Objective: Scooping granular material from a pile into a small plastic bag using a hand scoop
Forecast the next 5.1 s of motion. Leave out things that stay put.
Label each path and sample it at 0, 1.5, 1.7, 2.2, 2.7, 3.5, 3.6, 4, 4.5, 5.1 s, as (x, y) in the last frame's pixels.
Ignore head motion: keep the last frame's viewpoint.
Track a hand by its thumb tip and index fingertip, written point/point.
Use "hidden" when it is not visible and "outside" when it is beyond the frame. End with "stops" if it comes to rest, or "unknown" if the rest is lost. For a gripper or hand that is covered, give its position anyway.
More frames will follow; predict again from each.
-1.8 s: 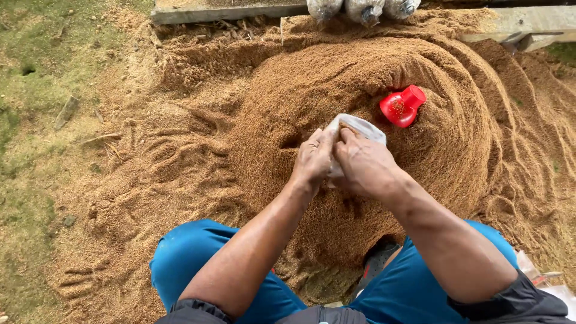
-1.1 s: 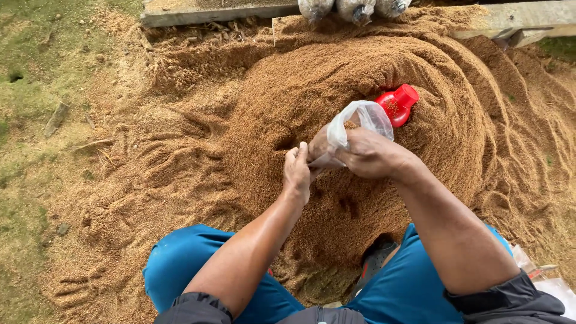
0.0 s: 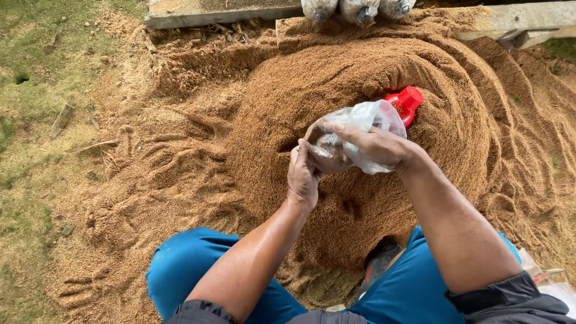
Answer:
small clear plastic bag: (351, 135) (352, 136) (357, 139) (349, 135) (337, 131) (325, 140) (324, 142) (325, 149) stops
red plastic funnel-shaped scoop: (405, 105) (405, 105) (405, 105) (405, 105) (405, 105) (405, 105) (404, 109) (413, 110) (398, 123) (411, 121)
left hand: (298, 133)/(311, 140) (297, 139)/(314, 137) (307, 138)/(312, 132) (306, 131)/(306, 134) (334, 135)/(314, 130) (298, 132)/(306, 122) (304, 136)/(307, 122) (300, 149)/(310, 127) (301, 156)/(304, 133) (306, 158)/(303, 130)
right hand: (324, 128)/(325, 143) (345, 141)/(347, 145) (345, 138)/(345, 148) (341, 145)/(347, 155) (331, 154)/(329, 155) (385, 117)/(400, 88) (389, 129)/(406, 94) (402, 112)/(416, 97) (398, 126)/(409, 115) (402, 121)/(432, 108)

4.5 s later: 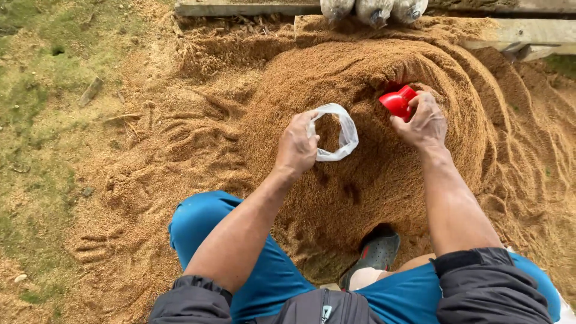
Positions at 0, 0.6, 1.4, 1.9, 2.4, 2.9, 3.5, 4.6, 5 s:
small clear plastic bag: (331, 132) (331, 128) (333, 127) (336, 126) (336, 119) (344, 115) stops
red plastic funnel-shaped scoop: (399, 102) (412, 98) (332, 211) (333, 184) (342, 170) (390, 121) (360, 95) (374, 85) (374, 85)
left hand: (312, 133)/(316, 113) (316, 135)/(315, 109) (314, 130)/(318, 105) (316, 131)/(324, 105) (315, 119)/(322, 101) (322, 112)/(331, 92) (328, 114)/(334, 90) (315, 110)/(306, 88) (305, 111)/(297, 103)
right hand: (401, 118)/(412, 108) (404, 112)/(432, 100) (337, 207)/(344, 222) (349, 174)/(341, 189) (355, 164)/(351, 175) (411, 130)/(397, 136) (350, 117)/(391, 111) (363, 114)/(364, 102) (332, 141)/(340, 136)

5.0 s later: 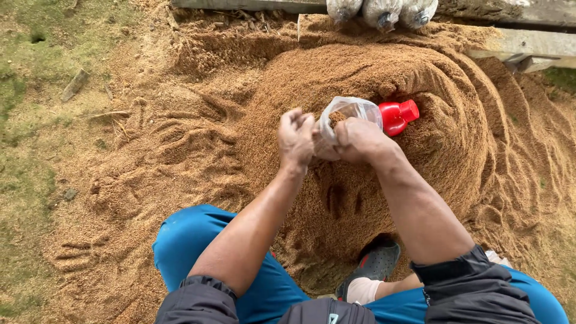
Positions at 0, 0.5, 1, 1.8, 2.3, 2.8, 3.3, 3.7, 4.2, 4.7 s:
small clear plastic bag: (346, 124) (340, 127) (343, 124) (349, 133) (351, 135) (350, 127) (348, 133) (347, 122) (344, 121) (346, 127)
left hand: (310, 119)/(301, 109) (294, 121)/(307, 136) (285, 126)/(301, 125) (320, 124)/(317, 127) (307, 118)/(321, 125) (300, 123)/(317, 125) (297, 119)/(319, 133) (294, 125)/(315, 133) (309, 120)/(314, 130) (313, 123)/(321, 130)
right hand: (335, 149)/(344, 145) (335, 142)/(328, 139) (337, 147)/(323, 126) (333, 144)/(335, 147) (319, 149)/(324, 147) (342, 117)/(351, 133) (343, 115)/(337, 133) (342, 115)/(344, 126) (340, 154)/(338, 129) (337, 135)/(329, 128)

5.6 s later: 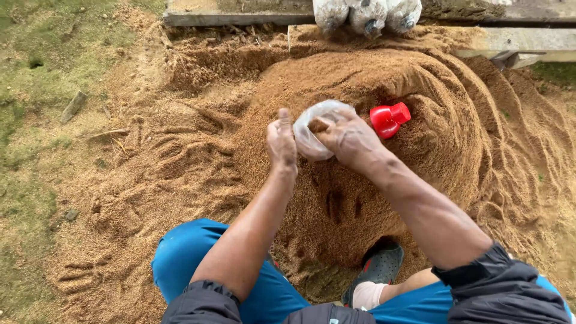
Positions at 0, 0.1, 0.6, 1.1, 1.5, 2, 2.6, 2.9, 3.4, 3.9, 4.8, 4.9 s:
small clear plastic bag: (320, 129) (319, 128) (324, 133) (299, 96) (310, 89) (315, 98) (310, 98) (322, 101) (320, 116) (308, 134) (320, 138) (319, 139)
left hand: (283, 108)/(287, 121) (315, 110)/(295, 113) (309, 118)/(310, 127) (271, 105)/(293, 91) (277, 107)/(294, 89) (276, 111)/(290, 94) (275, 114)/(287, 95) (288, 119)/(300, 100) (296, 127)/(301, 111) (283, 141)/(294, 123) (290, 140)/(301, 137) (289, 138)/(297, 138)
right hand: (331, 139)/(328, 145) (326, 137)/(324, 142) (331, 132)/(337, 128) (299, 136)/(304, 124) (299, 154)/(304, 144) (308, 164)/(309, 152) (293, 146)/(293, 145) (302, 155)/(306, 152) (317, 154)/(313, 160) (319, 169)/(317, 159) (339, 120)/(333, 118) (336, 122)/(329, 122)

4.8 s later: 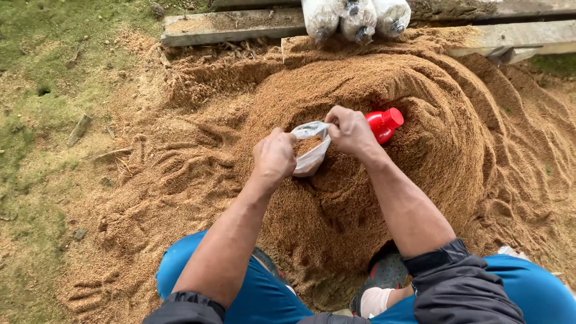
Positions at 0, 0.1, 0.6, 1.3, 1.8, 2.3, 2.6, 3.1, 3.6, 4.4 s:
red plastic funnel-shaped scoop: (383, 125) (383, 125) (383, 125) (378, 121) (381, 127) (393, 125) (382, 159) (376, 202) (377, 184) (375, 163)
left hand: (286, 151)/(297, 147) (285, 148)/(293, 148) (280, 141)/(294, 140) (301, 150)/(289, 148) (306, 144)/(301, 145) (350, 153)/(350, 159) (391, 194)/(405, 194) (354, 174)/(378, 177) (284, 144)/(290, 145) (301, 160)/(305, 131)
right hand: (333, 128)/(327, 126) (330, 130)/(323, 130) (320, 155)/(319, 152) (367, 137)/(384, 120) (370, 142)/(393, 117) (371, 135)/(406, 118) (376, 155)/(392, 162) (377, 189)/(371, 200) (379, 171)/(376, 183) (385, 160)/(377, 157)

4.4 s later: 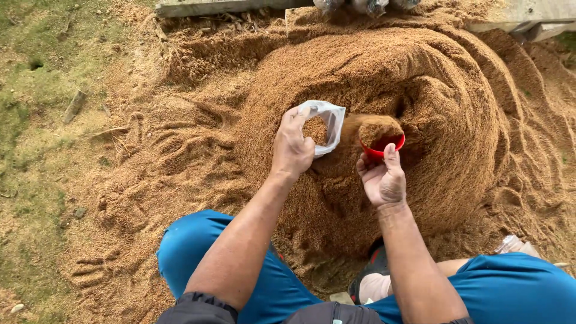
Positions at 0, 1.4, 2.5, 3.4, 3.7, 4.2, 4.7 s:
small clear plastic bag: (320, 129) (310, 130) (302, 130) (304, 132) (305, 125) (303, 125) (297, 126)
red plastic funnel-shaped scoop: (383, 146) (371, 167) (329, 125) (366, 137) stops
left hand: (303, 142)/(308, 110) (299, 137)/(285, 126) (301, 131)/(293, 124) (289, 133)/(289, 134) (293, 134)/(295, 135) (282, 130)/(286, 131) (280, 124)/(282, 115)
right hand: (394, 143)/(384, 139) (366, 154)/(379, 173) (312, 145)/(338, 106) (324, 151)/(331, 122) (311, 168)/(299, 137) (308, 168)/(309, 159) (309, 163)/(307, 150)

